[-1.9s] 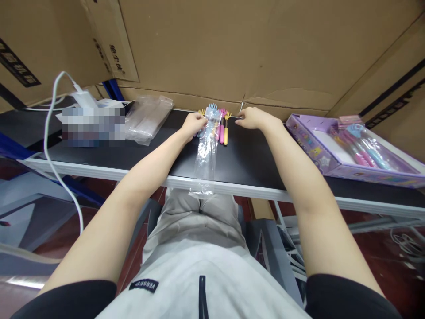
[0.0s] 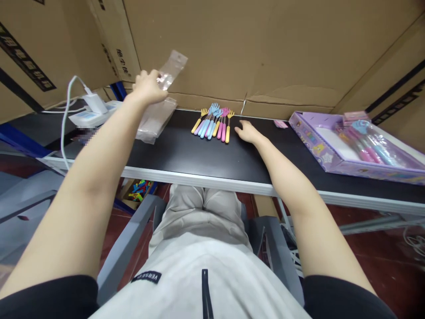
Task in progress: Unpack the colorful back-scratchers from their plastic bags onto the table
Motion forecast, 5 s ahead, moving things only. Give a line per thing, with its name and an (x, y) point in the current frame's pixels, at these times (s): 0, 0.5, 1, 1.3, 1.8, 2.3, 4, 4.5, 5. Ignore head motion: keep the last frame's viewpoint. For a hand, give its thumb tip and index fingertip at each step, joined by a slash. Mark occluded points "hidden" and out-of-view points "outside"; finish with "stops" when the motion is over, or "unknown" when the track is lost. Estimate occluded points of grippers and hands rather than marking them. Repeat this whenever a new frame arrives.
clear plastic bag: (163, 82) (144, 114) (147, 116) stops
clear plastic bag: (377, 144) (377, 144) (377, 144) (377, 144) (377, 144) (375, 138) (371, 136) (401, 117) outside
blue back-scratcher: (378, 144) (378, 144) (378, 144) (378, 144) (378, 144) (375, 139) (372, 137) (403, 119) outside
pink paper label: (355, 117) (355, 117) (355, 117) (355, 117) (355, 117) (355, 118) (345, 116) (388, 90) outside
left hand: (166, 97)/(158, 78) (146, 117)/(138, 108) (157, 100)/(156, 98) (197, 105)/(199, 107) (207, 129)/(210, 130) stops
right hand: (236, 128)/(239, 121) (234, 131)/(235, 127) (234, 132)/(235, 127) (233, 133)/(234, 128) (315, 108)/(317, 110) (366, 151)/(395, 151) (356, 146)/(404, 143) unknown

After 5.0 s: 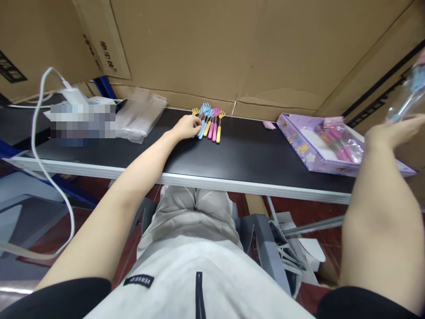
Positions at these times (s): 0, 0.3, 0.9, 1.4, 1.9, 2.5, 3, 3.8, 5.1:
clear plastic bag: (406, 97) (358, 74) (247, 111) (234, 116) (234, 117) (265, 107) (260, 110) (252, 111) (209, 129)
blue back-scratcher: (408, 99) (357, 74) (241, 113) (229, 116) (229, 116) (210, 99) (191, 103) (198, 114) (205, 105)
pink paper label: (421, 58) (375, 71) (287, 94) (272, 108) (273, 106) (301, 119) (296, 113) (290, 109) (241, 109)
left hand: (198, 128)/(201, 130) (199, 128)/(202, 130) (210, 127)/(208, 125) (206, 123)/(204, 123) (203, 123)/(202, 123) (190, 102)/(189, 104) (187, 101)/(182, 104) (191, 122)/(187, 123) (204, 115)/(202, 112)
right hand: (380, 126)/(417, 115) (332, 84)/(342, 74) (226, 105)/(232, 110) (260, 100)/(248, 104) (264, 106)/(254, 104) (296, 113)/(291, 109) (291, 108)/(286, 103) (285, 103)/(278, 99) (233, 106)/(226, 111)

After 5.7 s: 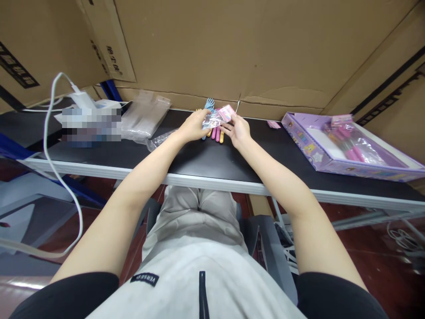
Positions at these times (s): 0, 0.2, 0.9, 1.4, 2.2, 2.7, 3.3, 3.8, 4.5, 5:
clear plastic bag: (203, 123) (174, 134) (171, 136) (170, 136) (169, 136) (168, 135) (169, 134) (168, 133) (168, 134) (166, 137)
pink paper label: (226, 113) (225, 113) (218, 115) (218, 113) (217, 117) (217, 116) (219, 118) (221, 119) (223, 117) (272, 115)
right hand: (227, 111)/(228, 114) (227, 114)/(229, 116) (221, 118)/(226, 118) (223, 113)/(228, 115) (226, 102)/(233, 112) (216, 112)/(224, 116) (223, 122)/(221, 119) (226, 117)/(224, 118) (228, 118)/(229, 118) (280, 114)/(275, 116)

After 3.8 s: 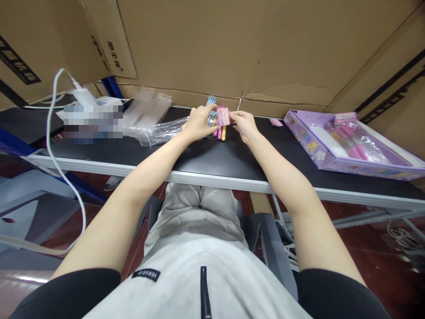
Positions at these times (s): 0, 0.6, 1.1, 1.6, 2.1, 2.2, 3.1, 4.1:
clear plastic bag: (170, 130) (170, 131) (168, 134) (168, 134) (172, 133) (172, 134) (176, 64) (143, 112)
pink paper label: (223, 116) (225, 114) (275, 113) (275, 117) (276, 122) stops
left hand: (215, 128)/(218, 110) (212, 128)/(214, 112) (213, 124)/(210, 112) (213, 124)/(210, 113) (216, 124)/(212, 112) (219, 125)/(216, 111) (196, 80)/(179, 61) (191, 108)/(187, 102)
right hand: (228, 115)/(226, 116) (230, 116)/(231, 116) (283, 112)/(277, 114) unknown

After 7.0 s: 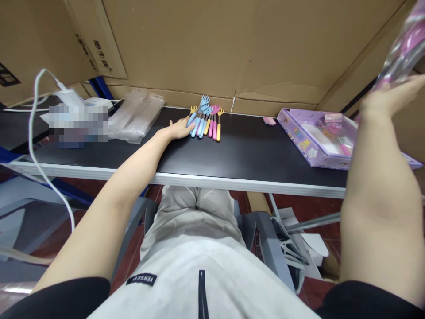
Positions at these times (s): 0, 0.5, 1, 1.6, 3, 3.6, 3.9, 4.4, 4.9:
clear plastic bag: (331, 113) (283, 85) (247, 108) (237, 116) (261, 112) (239, 133) (225, 150) (210, 156) (194, 152)
pink back-scratcher: (326, 118) (270, 91) (243, 110) (230, 115) (200, 111) (201, 112) (204, 103) stops
pink paper label: (344, 95) (330, 60) (279, 91) (269, 105) (296, 110) (251, 102) (214, 111) (209, 111) (210, 117)
left hand: (195, 124)/(192, 117) (201, 120)/(203, 110) (208, 127)/(206, 127) (200, 124)/(198, 124) (194, 125)/(188, 126) (200, 121)/(196, 123) (207, 111)/(203, 121) (206, 119)/(200, 122) (202, 121)/(201, 123)

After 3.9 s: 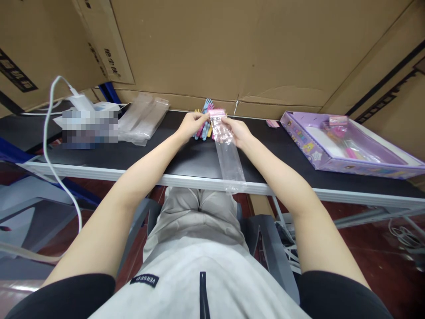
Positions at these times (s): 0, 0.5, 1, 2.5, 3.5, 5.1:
clear plastic bag: (227, 152) (212, 158) (198, 154) (197, 149) (197, 147) (150, 111)
pink paper label: (217, 114) (212, 115) (212, 120) (275, 118) (273, 123) (273, 123)
left hand: (210, 114)/(206, 124) (209, 122)/(203, 125) (205, 124)/(204, 126) (200, 122)/(198, 125) (211, 118)/(207, 119) (169, 120)/(149, 111)
right hand: (218, 117)/(221, 119) (212, 121)/(213, 121) (216, 119)/(219, 118) (278, 122)/(273, 122) (213, 121)/(220, 122) (239, 115)/(238, 115)

